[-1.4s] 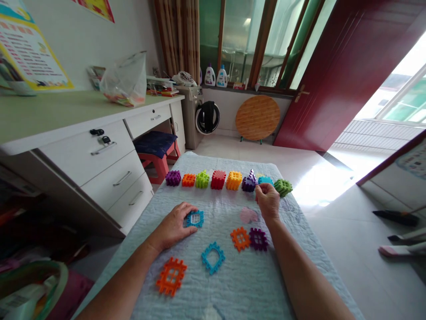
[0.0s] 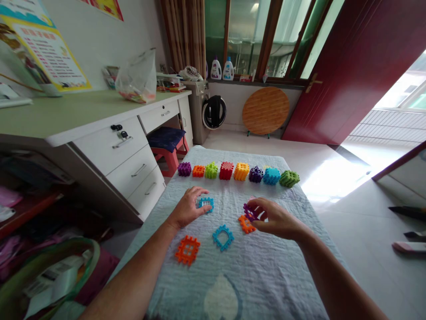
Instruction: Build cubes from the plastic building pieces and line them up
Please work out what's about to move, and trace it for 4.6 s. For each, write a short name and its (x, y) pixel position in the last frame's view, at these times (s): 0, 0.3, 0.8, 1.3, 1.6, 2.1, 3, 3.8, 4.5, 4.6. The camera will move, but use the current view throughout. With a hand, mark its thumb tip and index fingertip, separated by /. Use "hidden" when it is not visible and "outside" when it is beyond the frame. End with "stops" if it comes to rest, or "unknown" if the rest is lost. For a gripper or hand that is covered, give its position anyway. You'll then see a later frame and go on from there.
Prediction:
purple square window piece: (252, 212) (232, 209) (229, 217) (227, 215) (190, 175) (184, 166) stops
left hand: (210, 207)/(210, 194) (218, 212)/(217, 190) (226, 226)/(235, 206) (226, 227)/(232, 204) (192, 182)/(194, 168) (183, 168)/(186, 162) (189, 177)/(175, 168) (179, 169)/(188, 162) (183, 175)/(192, 160) (183, 175)/(191, 159)
right hand: (253, 222)/(247, 213) (235, 207)/(229, 211) (235, 203)/(229, 224) (246, 197)/(232, 212) (263, 192)/(256, 198) (256, 195)/(251, 200) (253, 199)/(249, 201) stops

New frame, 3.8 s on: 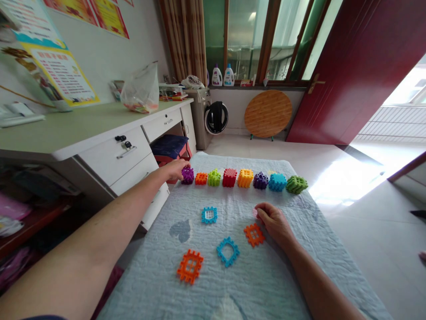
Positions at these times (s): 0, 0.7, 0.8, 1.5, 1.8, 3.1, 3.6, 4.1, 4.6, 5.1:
blue square lattice piece: (210, 215) (210, 215) (210, 215) (210, 215) (209, 215) (237, 217) (238, 217) (236, 219) (236, 216) (238, 214)
blue square open frame piece: (228, 252) (228, 252) (228, 252) (228, 252) (226, 253) (264, 214) (247, 212) (238, 215) (237, 213) (239, 211)
left hand: (181, 178)/(190, 170) (185, 184)/(194, 168) (185, 184)/(194, 167) (208, 226)/(213, 210) (208, 227)/(213, 206) (230, 214)/(234, 206) (216, 206)/(217, 203) (217, 208)/(218, 206) stops
right hand: (257, 210)/(254, 211) (257, 210)/(254, 211) (257, 210)/(254, 211) (250, 231)/(244, 225) (230, 266)/(221, 254) (261, 219)/(259, 208) (240, 217)/(242, 208) (233, 216)/(237, 212) (232, 220)/(236, 211) (236, 218)/(238, 210)

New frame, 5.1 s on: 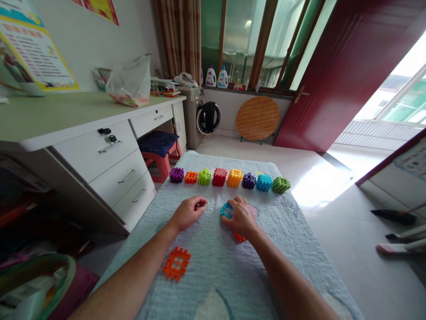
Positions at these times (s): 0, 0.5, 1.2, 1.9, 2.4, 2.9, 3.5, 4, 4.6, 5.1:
blue square lattice piece: (227, 212) (266, 176) (264, 179) (263, 180) hidden hidden hidden hidden hidden hidden
blue square open frame piece: (228, 210) (267, 174) (264, 178) (264, 178) hidden hidden hidden hidden hidden hidden
orange square open frame piece: (240, 236) (240, 236) (240, 236) (240, 236) (240, 236) (236, 223) (232, 222) stops
orange square window piece: (176, 263) (176, 263) (176, 263) (176, 263) (176, 263) (176, 263) (174, 267) (200, 235) (215, 222) (231, 218)
right hand: (224, 216)/(227, 208) (267, 181)/(262, 170) (264, 186)/(260, 174) (263, 185)/(259, 174) (254, 201)/(250, 193) (232, 233)/(232, 219) (171, 305)/(178, 263) (203, 231)/(200, 227) (212, 236)/(212, 216) (228, 234)/(230, 214)

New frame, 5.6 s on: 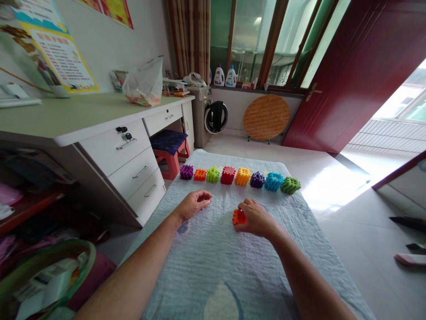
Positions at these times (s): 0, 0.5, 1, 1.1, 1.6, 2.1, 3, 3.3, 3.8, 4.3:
orange square open frame piece: (240, 220) (219, 183) (198, 173) (199, 172) (199, 173) hidden hidden hidden hidden hidden
orange square window piece: (240, 216) (220, 181) (199, 170) (199, 170) (199, 171) hidden hidden hidden hidden hidden
left hand: (212, 202)/(213, 198) (206, 196)/(207, 193) (200, 191)/(200, 188) (200, 191)/(200, 189) (201, 191)/(200, 189) (200, 191)/(201, 189) (205, 193)/(204, 191) (203, 189)/(204, 190) (180, 160)/(181, 163) (190, 162)/(191, 167)
right hand: (236, 229)/(240, 216) (219, 191)/(219, 178) (198, 176)/(201, 167) (198, 177)/(201, 168) (197, 173)/(201, 164) (219, 169)/(218, 165) (252, 209)/(249, 210) (251, 210)/(248, 210) (319, 181)/(310, 179) (289, 175)/(282, 177)

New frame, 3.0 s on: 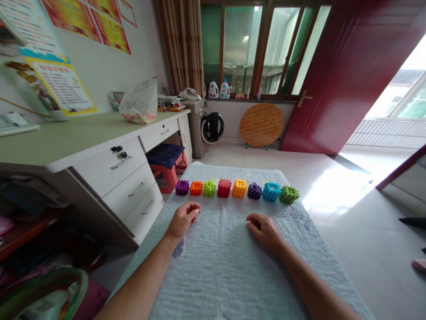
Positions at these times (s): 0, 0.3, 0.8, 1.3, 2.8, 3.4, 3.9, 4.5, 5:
stack of purple pieces: (182, 188) (182, 188) (182, 188) (185, 191) (257, 273) stops
stack of orange pieces: (196, 188) (196, 188) (196, 188) (198, 188) (213, 215) hidden hidden hidden hidden
stack of lime green pieces: (210, 188) (210, 188) (210, 188) (210, 188) (214, 208) (208, 209) hidden hidden hidden
stack of red pieces: (224, 188) (224, 188) (224, 188) (225, 187) (226, 194) (218, 224) (229, 253) (227, 258) (227, 258)
stack of yellow pieces: (240, 188) (240, 188) (240, 188) (240, 188) (237, 202) (248, 226) (242, 223) (235, 220) (229, 204)
stack of dark purple pieces: (254, 191) (254, 191) (254, 191) (254, 191) hidden (253, 203) (245, 202) (241, 196) hidden
stack of blue pieces: (271, 192) (271, 192) (271, 192) (271, 191) (240, 219) (238, 221) (257, 223) (245, 222) (236, 222)
stack of olive green pieces: (289, 195) (289, 195) (289, 195) (284, 196) (255, 234) (255, 234) (264, 252) (262, 248) (262, 248)
left hand: (200, 210)/(200, 207) (198, 206)/(199, 206) (174, 176)/(176, 178) (185, 177)/(186, 181) (230, 199)/(232, 185) (213, 235)/(214, 215) (241, 272)/(232, 217) (238, 230)/(237, 203) (212, 208)/(204, 193)
right hand: (250, 224)/(247, 224) (248, 225)/(246, 225) (316, 189)/(307, 187) (285, 184)/(280, 186) (232, 204)/(231, 192) (268, 212)/(265, 211) (247, 239)/(249, 205) (243, 229)/(237, 205) (247, 195)/(248, 194)

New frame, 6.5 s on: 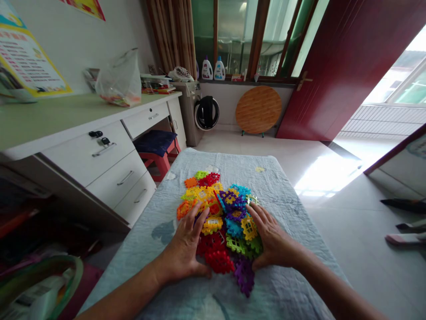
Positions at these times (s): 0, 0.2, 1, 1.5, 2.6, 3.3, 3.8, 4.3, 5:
stack of red pieces: (216, 251) (224, 248) hidden hidden hidden hidden hidden hidden hidden
stack of olive green pieces: (248, 240) (248, 241) (254, 222) (252, 228) (259, 237) (259, 237) (257, 247) (255, 247) (259, 241)
left hand: (212, 277)/(208, 211) (224, 252)/(215, 204) (205, 206)/(201, 181) (215, 181)/(209, 172) (235, 184)/(237, 182) (248, 220)/(252, 203) (191, 277)/(198, 215) (226, 246)/(228, 208) (235, 215)/(238, 189)
right hand: (255, 268)/(247, 207) (244, 257)/(237, 206) (245, 209)/(245, 205) (236, 214)/(247, 185) (261, 194)/(260, 198) (252, 202)/(254, 187) (265, 254)/(253, 200) (249, 233)/(248, 195) (251, 213)/(250, 186)

